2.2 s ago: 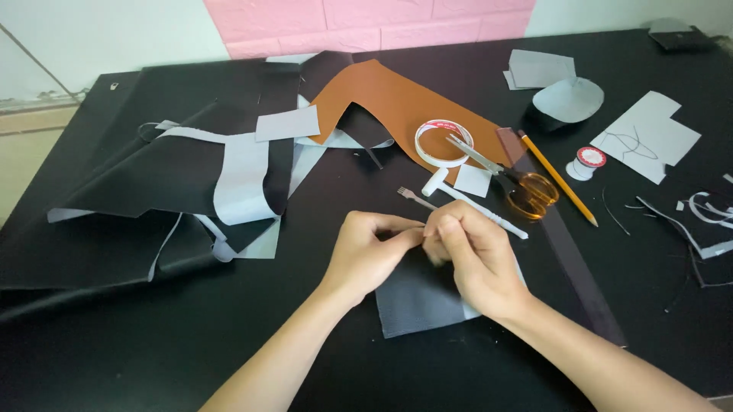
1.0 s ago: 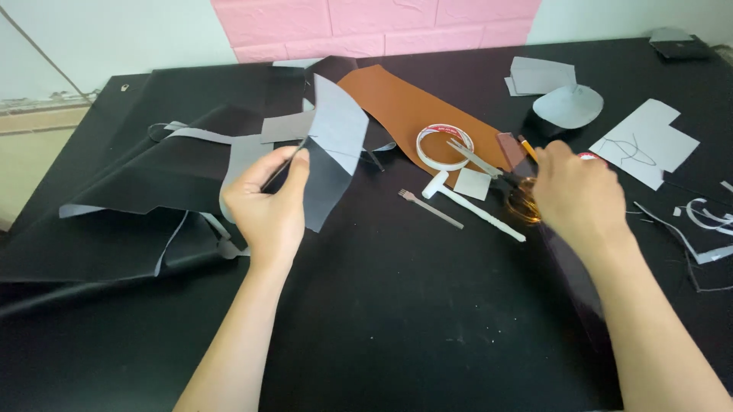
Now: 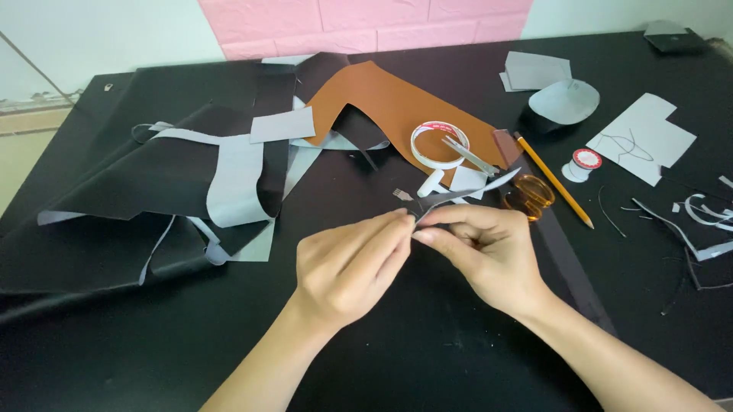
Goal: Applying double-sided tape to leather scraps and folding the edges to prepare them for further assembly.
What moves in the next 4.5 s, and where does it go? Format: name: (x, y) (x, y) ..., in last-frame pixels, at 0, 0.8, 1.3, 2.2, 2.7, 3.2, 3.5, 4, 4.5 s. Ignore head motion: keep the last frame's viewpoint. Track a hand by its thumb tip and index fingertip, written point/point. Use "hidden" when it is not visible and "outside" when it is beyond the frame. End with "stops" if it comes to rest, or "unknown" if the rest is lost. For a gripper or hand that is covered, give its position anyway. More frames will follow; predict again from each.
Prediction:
black leather piece with grey backing: (433, 204) (432, 206) (428, 202) (407, 206) (408, 186) (418, 210) (427, 206) (419, 213) (416, 226)
left hand: (416, 225)/(418, 220) (419, 230)/(411, 226) (408, 227)/(402, 219) (412, 262)/(423, 250) (419, 260)/(425, 255) (425, 263)/(426, 261) (444, 257)/(443, 269) (445, 250)/(425, 264) (435, 250)/(377, 283)
right hand: (420, 233)/(417, 221) (427, 240)/(417, 229) (422, 244)/(414, 239) (464, 235)/(429, 226) (448, 222)/(487, 263) (437, 228)/(488, 269) (444, 222)/(483, 275) (437, 227)/(487, 272) (434, 228)/(486, 270)

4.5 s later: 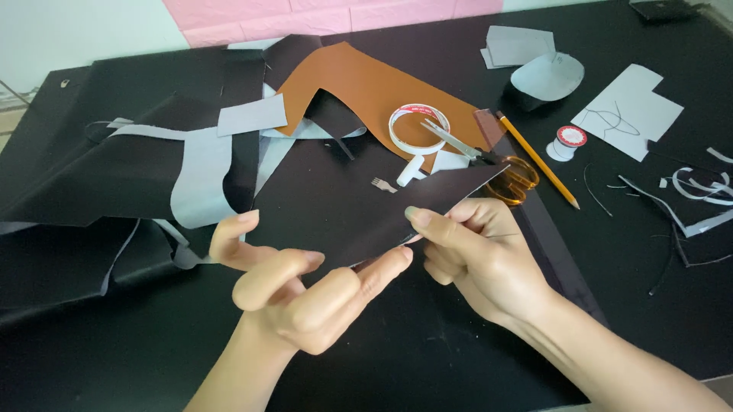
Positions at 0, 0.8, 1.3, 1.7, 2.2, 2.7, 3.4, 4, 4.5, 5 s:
black leather piece with grey backing: (395, 215) (398, 216) (392, 228) (384, 225) (387, 228) (405, 270) (402, 262) (388, 216) (397, 226) (399, 220)
sewing needle with black thread: hidden hidden hidden hidden hidden hidden (402, 233) (412, 176) (401, 214) (409, 206)
left hand: (417, 239)/(354, 278) (373, 200)/(371, 178) (364, 201)/(367, 179) (355, 199)/(357, 180) (356, 197)/(362, 171) (428, 241)/(417, 219) (405, 239)/(405, 232) (384, 206)/(365, 209) (395, 220)/(375, 198) (386, 219)/(379, 209)
right hand: (414, 216)/(470, 257) (449, 252)/(413, 206) (462, 226)/(417, 183) (461, 221)/(423, 165) (437, 196)/(430, 125) (417, 215)/(412, 143) (408, 232)/(400, 213) (422, 191)/(413, 206) (418, 218)/(419, 248) (436, 214)/(431, 249)

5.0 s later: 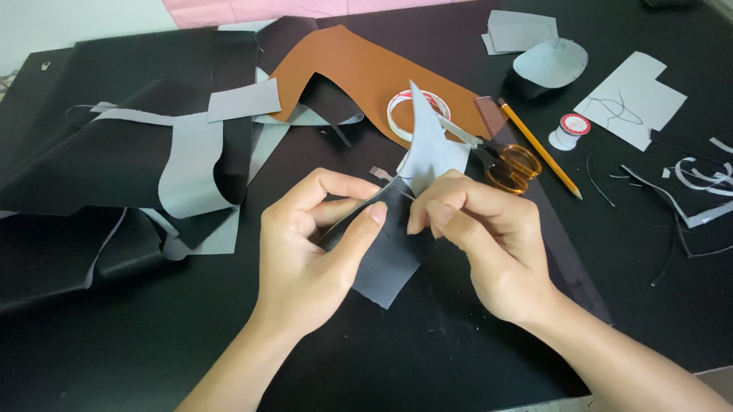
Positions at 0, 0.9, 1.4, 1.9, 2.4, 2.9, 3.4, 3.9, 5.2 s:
black leather piece with grey backing: (399, 212) (402, 213) (399, 212) (399, 212) (399, 212) (395, 209) (389, 169) (369, 183) (367, 187)
sewing needle with black thread: (409, 197) (411, 194) (411, 195) (410, 195) (410, 196) (407, 195) (390, 204) (397, 216) hidden
left hand: (384, 211)/(377, 199) (382, 216)/(382, 199) (380, 214)/(380, 200) (382, 215)/(383, 198) (382, 215)/(383, 197) (380, 216)/(380, 196) (376, 213)/(375, 212) (365, 226)/(378, 228) (397, 244)/(399, 245)
right hand: (438, 205)/(432, 242) (438, 202)/(428, 239) (437, 203)/(430, 240) (438, 204)/(421, 238) (436, 204)/(421, 237) (430, 203)/(418, 235) (404, 214)/(386, 216) (405, 215)/(397, 225) (400, 223)/(390, 216)

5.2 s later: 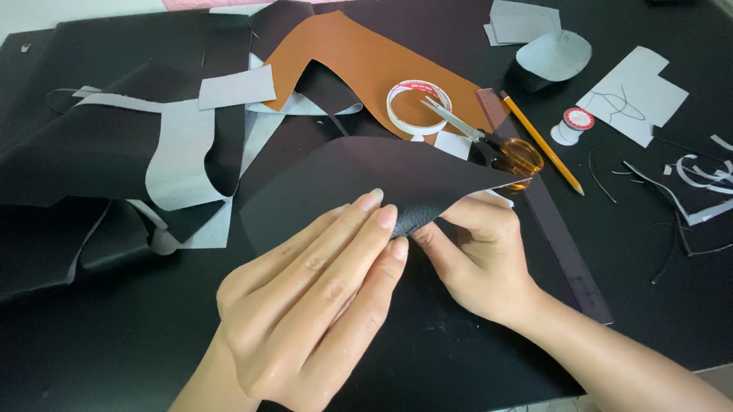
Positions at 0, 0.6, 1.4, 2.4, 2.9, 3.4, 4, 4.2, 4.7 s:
black leather piece with grey backing: (372, 183) (380, 189) (405, 169) (416, 274) (418, 270) (394, 243) (390, 259) (398, 268) (336, 218)
left hand: (403, 245)/(406, 245) (402, 251)/(408, 250) (377, 196)/(371, 186) (400, 230)/(406, 219) (400, 226)/(409, 224) (383, 202)/(385, 191) (384, 209)/(392, 221) (394, 217)/(407, 206) (316, 183)/(321, 171)
right hand: (404, 221)/(392, 213) (419, 235)/(416, 238) (402, 209)/(391, 198) (401, 209)/(391, 218) (404, 205)/(392, 220) (478, 109)/(443, 104) (426, 200)/(395, 200) (490, 146)/(460, 164) (622, 65)/(586, 80)

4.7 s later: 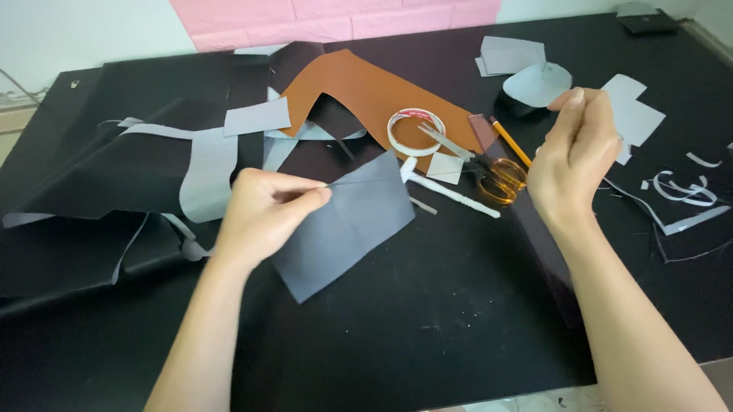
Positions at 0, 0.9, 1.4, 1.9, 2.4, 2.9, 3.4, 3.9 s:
black leather piece with grey backing: (344, 227) (353, 231) (395, 254) (354, 234) (344, 235) (372, 264) (378, 268) (388, 254)
left hand: (326, 196)/(331, 186) (335, 199)/(338, 184) (381, 213)/(385, 198) (339, 189)/(343, 177) (341, 192)/(345, 180) (377, 221)/(388, 210) (385, 224)/(395, 212) (394, 227)/(400, 215)
right hand: (582, 95)/(556, 107) (544, 121)/(521, 120) (417, 207)/(429, 178) (450, 176)/(448, 177) (535, 152)/(526, 116) (400, 226)/(397, 215) (413, 205)/(407, 204) (406, 205)/(402, 205)

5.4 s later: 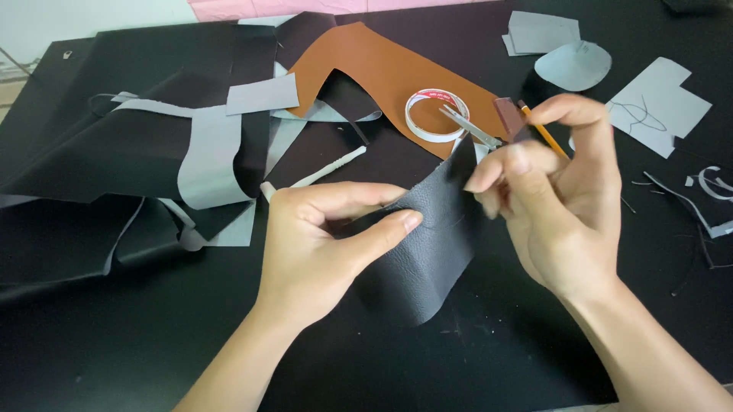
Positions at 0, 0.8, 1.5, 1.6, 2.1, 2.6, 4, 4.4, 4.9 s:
black leather piece with grey backing: (424, 238) (411, 257) (412, 255) (411, 255) (411, 250) (391, 185) (389, 173) (421, 200) (468, 284)
sewing needle with black thread: (502, 145) (424, 212) (423, 212) (423, 213) (420, 212) (410, 215) (403, 202) hidden hidden
left hand: (416, 222)/(408, 190) (423, 226)/(412, 211) (423, 226)/(411, 210) (423, 227)/(411, 211) (418, 223)/(408, 214) (406, 227)/(401, 229) (390, 195)/(388, 209) (414, 219)/(420, 211) (418, 246)/(425, 209)
right hand: (519, 157)/(536, 129) (441, 219)/(441, 225) (440, 219)/(441, 228) (438, 221)/(444, 231) (435, 222)/(445, 239) (422, 216)/(415, 218) (421, 212)/(407, 209) (428, 199)/(415, 213) (427, 227)/(417, 240)

